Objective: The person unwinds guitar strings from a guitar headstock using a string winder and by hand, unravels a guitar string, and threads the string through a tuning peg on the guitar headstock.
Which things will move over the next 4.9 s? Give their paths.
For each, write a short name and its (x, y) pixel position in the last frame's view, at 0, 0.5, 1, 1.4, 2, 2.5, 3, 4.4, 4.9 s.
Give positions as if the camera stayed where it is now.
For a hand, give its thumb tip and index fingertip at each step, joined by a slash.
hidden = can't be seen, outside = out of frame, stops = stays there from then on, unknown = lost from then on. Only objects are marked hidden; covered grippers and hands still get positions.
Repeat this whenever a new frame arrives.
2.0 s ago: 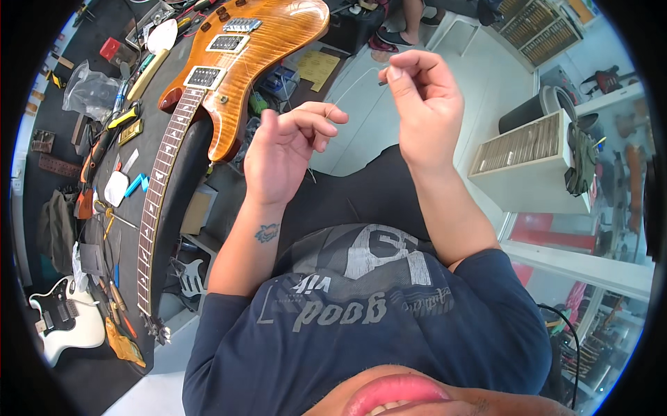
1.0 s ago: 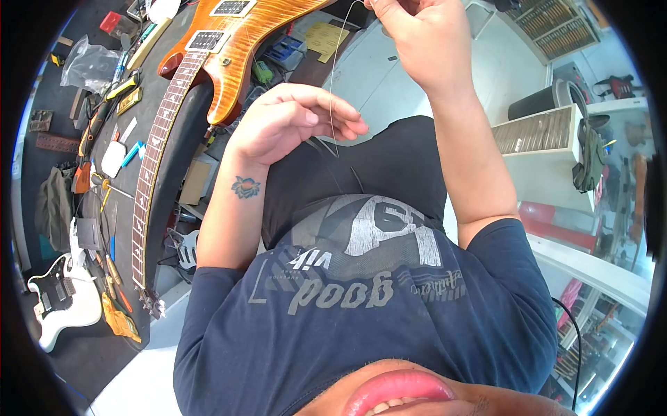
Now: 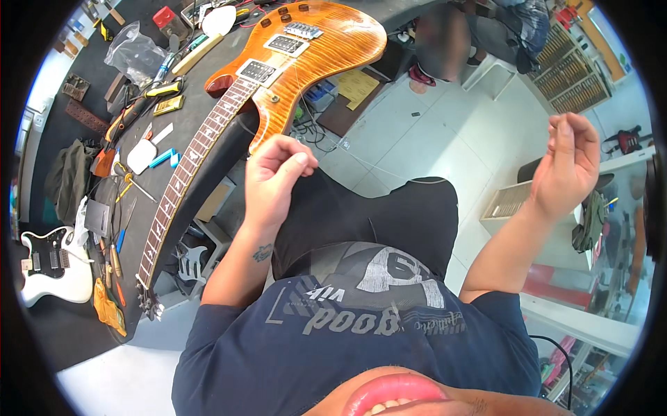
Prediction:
thin metal guitar string: (391, 174) (348, 163) (340, 157) (404, 185) (414, 137) (355, 165) (207, 172) (202, 144) (196, 151)
left hand: (303, 154)/(304, 150) (164, 172)/(157, 156) (171, 198)/(174, 190) (255, 185)/(251, 150) (419, 151)/(413, 152) (284, 186)/(273, 166) (126, 223)/(129, 223) (166, 262)/(146, 256) (165, 261)/(147, 254)
right hand: (563, 122)/(568, 110) (520, 150)/(522, 142) (529, 132)/(534, 137) (503, 124)/(496, 111) (441, 150)/(429, 123) (420, 150)/(414, 129) (306, 160)/(294, 145) (297, 58)/(311, 25) (304, 54)/(310, 18)

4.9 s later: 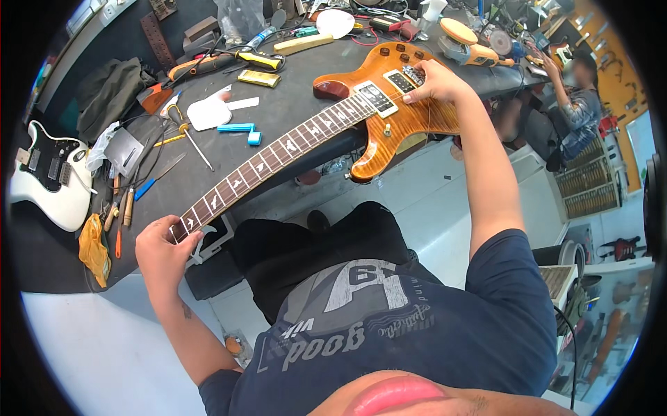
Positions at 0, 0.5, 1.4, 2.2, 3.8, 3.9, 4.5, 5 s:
thin metal guitar string: (281, 140) (288, 137) (212, 179) (156, 238) (154, 246) (150, 251) (142, 246) (141, 245)
left hand: (196, 236)/(176, 220) (196, 234)/(177, 221) (154, 230)/(153, 230) (143, 245)/(147, 236) (167, 254)/(167, 240) (167, 256)/(167, 242) (242, 279)/(244, 272) (132, 246)/(139, 243)
right hand: (406, 99)/(417, 66) (407, 99)/(416, 66) (348, 97)/(348, 60) (157, 229)/(158, 226) (157, 239)/(156, 238) (157, 242)/(155, 243) (156, 245)/(155, 245) (148, 241)/(141, 240)

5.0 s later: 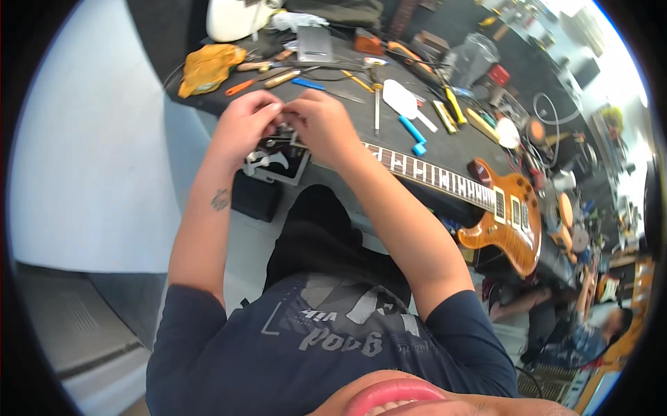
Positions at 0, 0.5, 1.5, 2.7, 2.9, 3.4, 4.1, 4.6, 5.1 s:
left hand: (279, 100)/(283, 105) (287, 95)/(287, 102) (278, 103)/(283, 106) (278, 114)/(278, 113) (279, 116)/(277, 118) (278, 116)/(281, 117) (273, 110)/(276, 111) (273, 104)/(279, 103) (273, 115)/(276, 117)

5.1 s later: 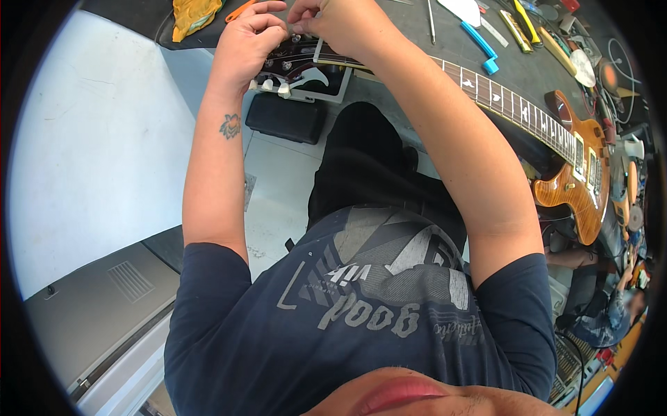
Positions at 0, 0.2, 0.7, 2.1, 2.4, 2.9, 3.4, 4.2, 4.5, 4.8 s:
left hand: (283, 34)/(289, 34) (285, 36)/(287, 36) (280, 33)/(278, 37) (276, 29)/(279, 32) (288, 25)/(291, 24) (289, 19)/(291, 21) (287, 15)/(292, 15) (277, 31)/(284, 28) (286, 33)/(293, 32) (285, 34)/(292, 32)
right hand: (303, 25)/(299, 20) (304, 26)/(297, 24) (306, 23)/(291, 21) (301, 24)/(294, 23) (302, 26)/(299, 19) (303, 23)/(304, 13) (304, 16)/(304, 15) (310, 30)/(309, 25) stops

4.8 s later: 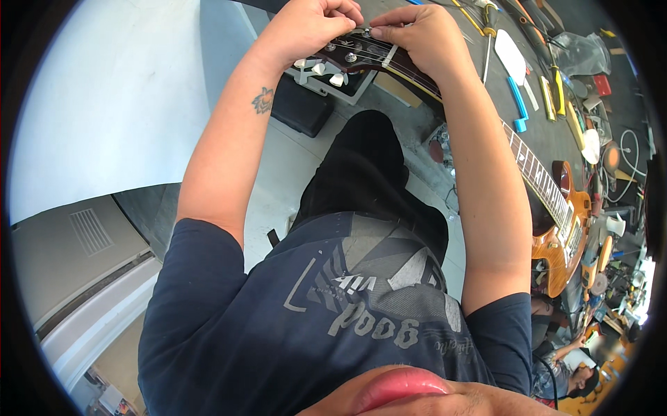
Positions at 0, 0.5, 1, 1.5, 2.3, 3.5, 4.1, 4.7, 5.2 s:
thin metal guitar string: (367, 28) (366, 30) (367, 30) (374, 30) (369, 26) (374, 31) (373, 33) (370, 36) (362, 53)
left hand: (350, 23)/(355, 24) (350, 24)/(356, 21) (348, 23)/(353, 21) (355, 26)/(364, 24) (356, 26)/(368, 25) (289, 71)/(296, 65) (355, 55)/(362, 48) (362, 56)/(364, 43) (345, 64)/(363, 58)
right hand: (378, 34)/(378, 26) (377, 34)/(381, 22) (376, 31)/(375, 22) (381, 32)/(380, 20) (380, 25)/(372, 17) (381, 28)/(376, 23) (378, 28)/(376, 22) (376, 31)/(372, 28) (368, 48)/(364, 44)

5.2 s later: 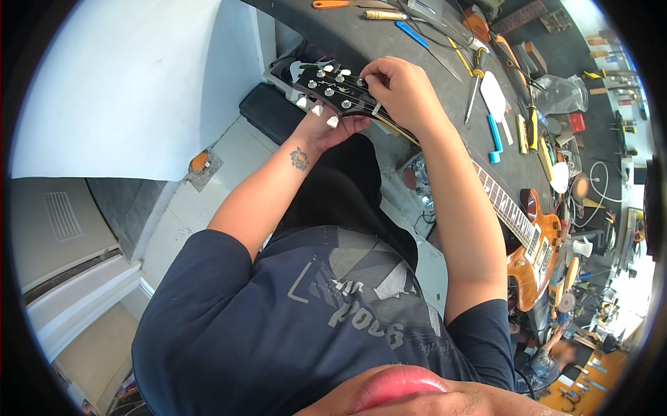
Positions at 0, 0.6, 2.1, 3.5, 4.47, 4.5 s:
left hand: (347, 88)/(363, 85) (332, 76)/(357, 76) (338, 77)/(357, 74) (340, 77)/(362, 76) (346, 78)/(363, 82) (348, 80)/(365, 85)

